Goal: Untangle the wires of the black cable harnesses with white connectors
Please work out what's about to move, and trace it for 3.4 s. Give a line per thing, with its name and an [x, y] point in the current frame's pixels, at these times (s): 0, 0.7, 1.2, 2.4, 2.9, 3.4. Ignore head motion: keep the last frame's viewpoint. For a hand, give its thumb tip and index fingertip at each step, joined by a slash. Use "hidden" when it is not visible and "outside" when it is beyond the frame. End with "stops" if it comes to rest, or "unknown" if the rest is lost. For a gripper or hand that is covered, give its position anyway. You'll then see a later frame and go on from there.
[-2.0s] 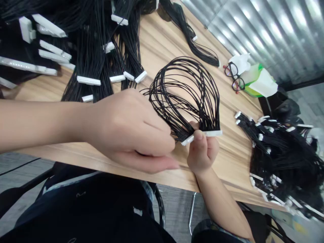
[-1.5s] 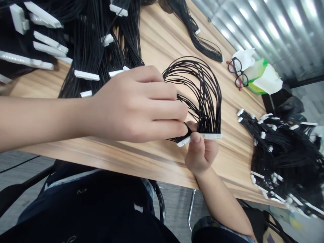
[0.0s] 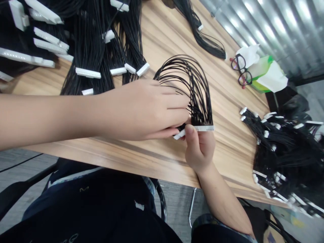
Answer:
black cable harness with white connectors: [188, 89] [187, 90] [191, 87] [178, 106] [183, 100] [187, 96]
left hand: [174, 126]/[167, 126] [174, 122]/[162, 124] [178, 88]/[166, 99] [181, 110]/[183, 114] [184, 113]/[185, 120] [184, 119]/[176, 125]
right hand: [185, 126]/[181, 142] [180, 126]/[178, 141] [199, 119]/[186, 133] [183, 135]/[179, 147] [179, 138]/[175, 145] [194, 130]/[179, 140]

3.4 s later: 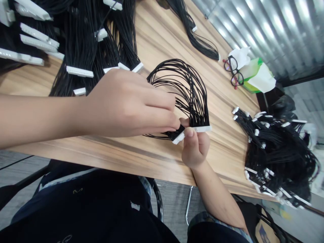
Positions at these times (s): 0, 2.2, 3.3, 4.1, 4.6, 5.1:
black cable harness with white connectors: [180, 96] [170, 98] [181, 96] [177, 98] [188, 94] [174, 103]
left hand: [176, 118]/[170, 124] [172, 85]/[167, 88] [171, 118]/[175, 124] [164, 127]/[158, 131] [180, 85]/[148, 96] [178, 81]/[173, 86]

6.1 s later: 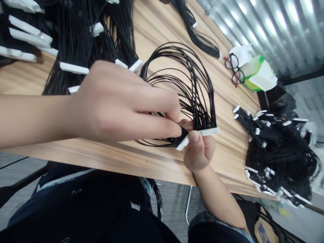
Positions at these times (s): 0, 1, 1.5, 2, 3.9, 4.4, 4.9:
black cable harness with white connectors: [181, 91] [183, 97] [191, 85] [160, 119] [160, 117] [169, 127] [174, 103]

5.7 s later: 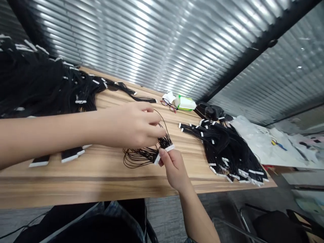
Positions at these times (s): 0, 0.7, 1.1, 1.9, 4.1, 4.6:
black cable harness with white connectors: [149, 148] [172, 161] [237, 167] [246, 140] hidden hidden
left hand: [157, 135]/[145, 141] [267, 168]/[248, 189] [266, 210]/[282, 158] [231, 121]/[227, 116] unknown
right hand: [157, 147]/[159, 164] [183, 165]/[180, 182] [232, 176]/[211, 172] [262, 160]/[254, 175] unknown

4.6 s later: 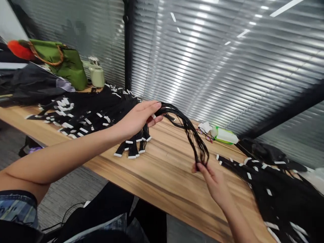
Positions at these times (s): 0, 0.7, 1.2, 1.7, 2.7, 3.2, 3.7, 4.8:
black cable harness with white connectors: [183, 123] [173, 149] [163, 147] [156, 140] [164, 139] [168, 141] [168, 141] [173, 138]
left hand: [166, 108]/[162, 121] [168, 165]/[158, 171] [169, 159]/[176, 158] [159, 154]/[167, 148] [170, 146]/[160, 157] [167, 153]/[165, 159] [165, 157]/[165, 162] [158, 139]/[161, 139]
right hand: [197, 160]/[193, 168] [166, 162]/[169, 165] [161, 162]/[159, 168] [164, 152]/[159, 159] [171, 153]/[168, 159] [173, 154]/[171, 160] [172, 155]/[171, 160] [179, 153]/[177, 157]

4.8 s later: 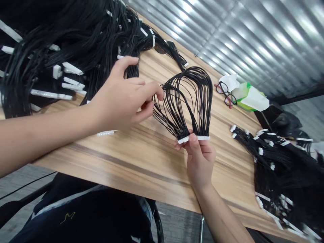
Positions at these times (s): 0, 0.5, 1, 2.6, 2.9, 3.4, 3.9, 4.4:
black cable harness with white connectors: [183, 103] [171, 107] [149, 121] [184, 100] [192, 103] [176, 108] [180, 107] [192, 105]
left hand: [152, 102]/[158, 102] [161, 97]/[153, 99] [159, 106]/[163, 109] [162, 120]/[162, 124] [163, 120]/[164, 112] [167, 128]/[164, 136] [165, 148]/[141, 142] [159, 113]/[158, 115]
right hand: [189, 133]/[183, 137] [179, 137]/[172, 139] [165, 148]/[162, 164] [195, 140]/[191, 139] [198, 134]/[194, 135] [183, 136]/[177, 137] [191, 131]/[184, 134] [200, 135]/[192, 135]

